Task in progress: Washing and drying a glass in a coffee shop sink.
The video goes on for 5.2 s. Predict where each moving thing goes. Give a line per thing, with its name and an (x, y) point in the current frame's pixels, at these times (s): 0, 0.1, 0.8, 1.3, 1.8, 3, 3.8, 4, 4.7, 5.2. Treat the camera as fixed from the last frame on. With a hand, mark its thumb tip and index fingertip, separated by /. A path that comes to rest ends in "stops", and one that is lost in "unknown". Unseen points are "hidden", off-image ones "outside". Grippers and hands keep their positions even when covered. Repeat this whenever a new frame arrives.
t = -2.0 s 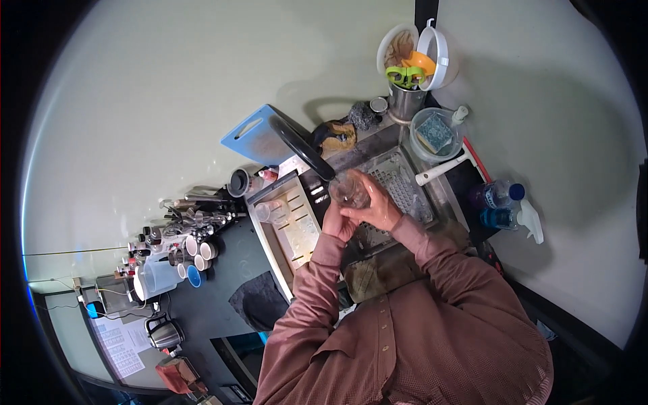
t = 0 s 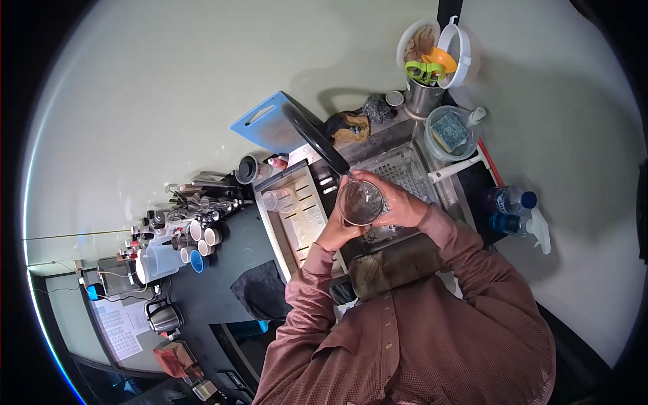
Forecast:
clear drinking glass: (360, 202) (364, 204) (355, 188) (361, 193) (374, 191) (356, 188) (376, 170) (364, 178) (364, 173) (394, 208)
left hand: (359, 220)/(343, 181) (365, 228)/(348, 173) (355, 191)/(340, 176) (363, 200)/(346, 178) (362, 183)/(353, 179) (389, 212)/(362, 196) (370, 184)/(355, 158) (361, 186)/(349, 169) (349, 174)/(348, 164) (358, 230)/(356, 215)
right hand: (366, 223)/(357, 174) (367, 217)/(360, 181) (351, 208)/(359, 160) (363, 208)/(369, 170) (374, 217)/(378, 168) (354, 208)/(362, 171) (376, 160)/(366, 174) (371, 171)/(358, 179) (379, 183)/(379, 150) (385, 212)/(393, 181)

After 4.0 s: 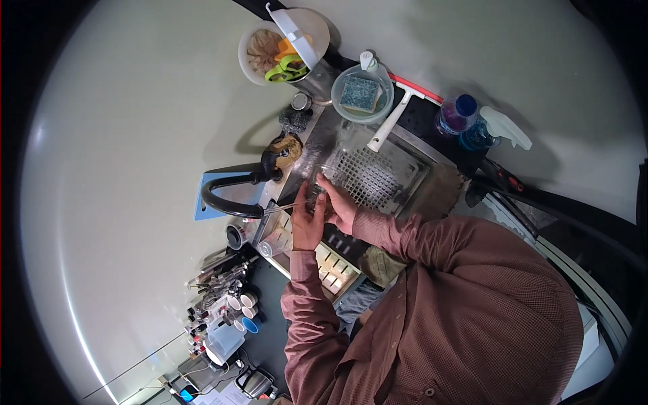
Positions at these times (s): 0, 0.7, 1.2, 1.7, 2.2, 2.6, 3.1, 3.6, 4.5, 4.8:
clear drinking glass: (320, 186) (314, 183) (364, 193) (347, 225) (298, 261) (291, 262) stops
left hand: (319, 196)/(306, 185) (302, 194)/(297, 185) (340, 234)/(334, 221) (365, 240)/(321, 226) (311, 255)/(283, 264) (305, 256)/(274, 277) (315, 254)/(295, 246) (395, 193)/(380, 179) (380, 218)/(362, 197) (367, 236)/(356, 213)
right hand: (319, 177)/(317, 189) (331, 183)/(313, 155) (357, 202)/(349, 170) (352, 239)/(330, 203) (342, 190)/(347, 190) (289, 141)/(292, 145) (260, 128)/(257, 119) (378, 200)/(360, 196) (387, 180)/(372, 169) (376, 179)/(360, 173)

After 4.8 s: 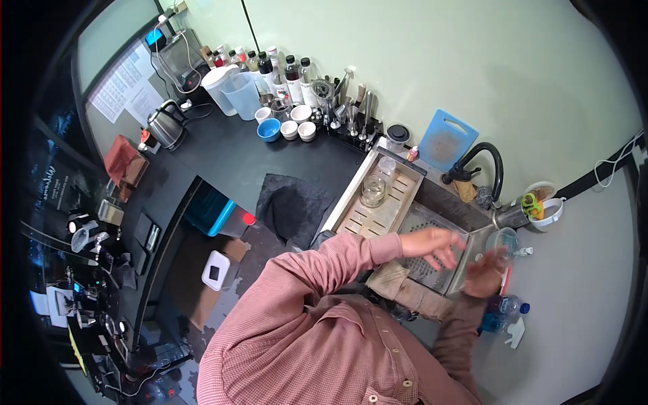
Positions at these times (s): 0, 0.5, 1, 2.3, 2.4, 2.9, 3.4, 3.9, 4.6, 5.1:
clear drinking glass: (374, 190) (377, 184) (434, 245) (179, 397) outside (154, 403) (131, 361) (121, 318) (111, 300) (140, 351)
left hand: (438, 265)/(446, 253) (382, 206)/(375, 175) (440, 260)/(429, 223) outside/(176, 393) outside (153, 402)/(149, 397) (136, 374)/(133, 351) (129, 325)/(134, 299) (116, 302)/(125, 280) (140, 353)/(140, 340)
right hand: (461, 262)/(459, 249) (461, 272)/(464, 269) (450, 242)/(446, 225) (184, 397)/(167, 378) outside/(165, 396) (140, 385)/(150, 388) (171, 294)/(173, 291) (171, 121)/(171, 111) (154, 158)/(158, 166) (131, 331)/(141, 350)

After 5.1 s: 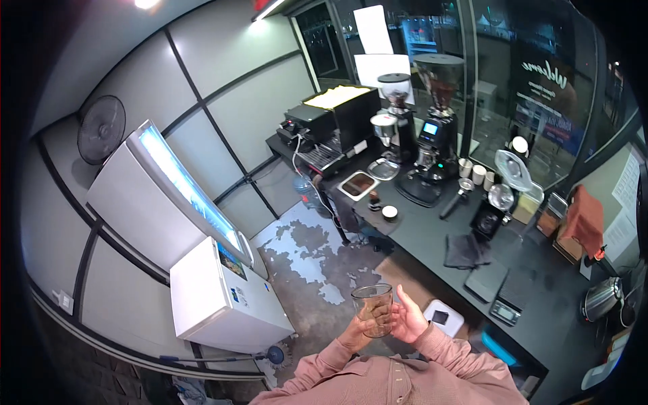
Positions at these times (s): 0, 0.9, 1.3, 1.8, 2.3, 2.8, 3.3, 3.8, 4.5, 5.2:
clear drinking glass: (375, 310) (251, 266) (248, 226) (259, 189) (261, 140) (277, 146) (272, 199) (274, 260) (325, 302) outside
yellow cloth: (336, 97) (336, 97) (337, 96) (352, 71) (303, 83) (264, 143) (274, 197) (270, 259) (276, 331) outside
left hand: (372, 323)/(390, 299) (256, 266)/(250, 265) (254, 223)/(248, 226) (262, 187)/(259, 188) (260, 147)/(267, 137) (268, 158)/(285, 139) (270, 213)/(285, 190) (266, 256)/(284, 258) (304, 296)/(347, 308) (368, 399)/outside
right hand: (403, 287)/(375, 301) (319, 110)/(319, 108) (339, 108)/(340, 107) (344, 46)/(350, 44) (298, 76)/(304, 72) (264, 136)/(283, 126) (258, 204)/(276, 201) (260, 261)/(269, 256) (238, 353)/(276, 364) outside

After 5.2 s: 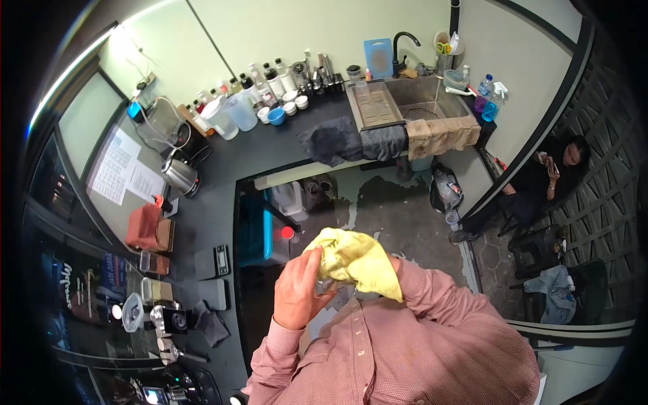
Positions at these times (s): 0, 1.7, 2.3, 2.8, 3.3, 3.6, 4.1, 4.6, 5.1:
clear drinking glass: (329, 265) (286, 99) (288, 99) (295, 107) (281, 99) (280, 106) (269, 94) (260, 88) (275, 116)
yellow cloth: (356, 261) (293, 109) (295, 105) (306, 99) (289, 102) (281, 96) (288, 91) (268, 97) (280, 109)
left hand: (327, 291)/(315, 249) (281, 93)/(278, 82) (281, 96)/(281, 83) (294, 115)/(283, 99) (294, 117)/(265, 93) (297, 134)/(262, 86) (283, 108)/(240, 93) (276, 101)/(230, 97) (284, 139)/(261, 90)
right hand: (334, 269)/(329, 259) (288, 129)/(282, 110) (287, 130)/(285, 102) (296, 112)/(298, 104) (273, 122)/(281, 88) (290, 115)/(275, 94) (270, 110)/(271, 96) (264, 116)/(262, 100) (277, 115)/(280, 110)

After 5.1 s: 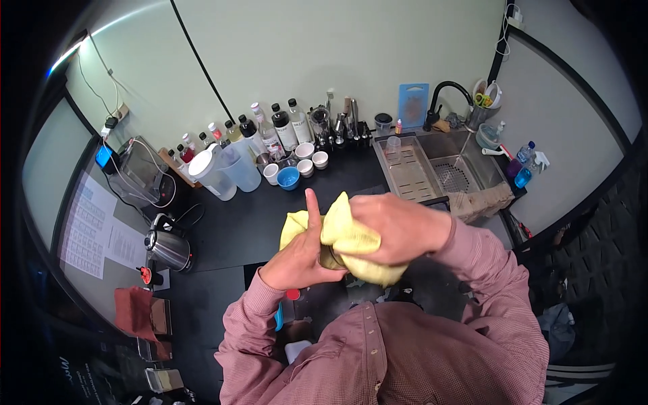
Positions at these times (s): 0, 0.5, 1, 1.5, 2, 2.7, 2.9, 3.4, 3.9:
clear drinking glass: (336, 246) (339, 212) (328, 211) (342, 217) (332, 216) (339, 205) (336, 216) (341, 229) (346, 229)
yellow cloth: (349, 241) (354, 227) (336, 222) (388, 216) (397, 206) (356, 205) (356, 224) (360, 233) (373, 234)
left hand: (343, 271)/(306, 190) (358, 243)/(284, 186) (363, 239)/(293, 199) (379, 250)/(319, 180) (341, 229)/(304, 185) (327, 216)/(297, 170) (337, 214)/(317, 175) (348, 241)/(328, 184) (376, 255)/(335, 202)
right hand: (350, 258)/(346, 238) (370, 199)/(344, 199) (341, 254)/(332, 221) (379, 239)/(359, 208) (367, 237)/(367, 207) (336, 238)/(315, 215) (338, 261)/(315, 230) (344, 278)/(324, 250) (381, 205)/(356, 194)

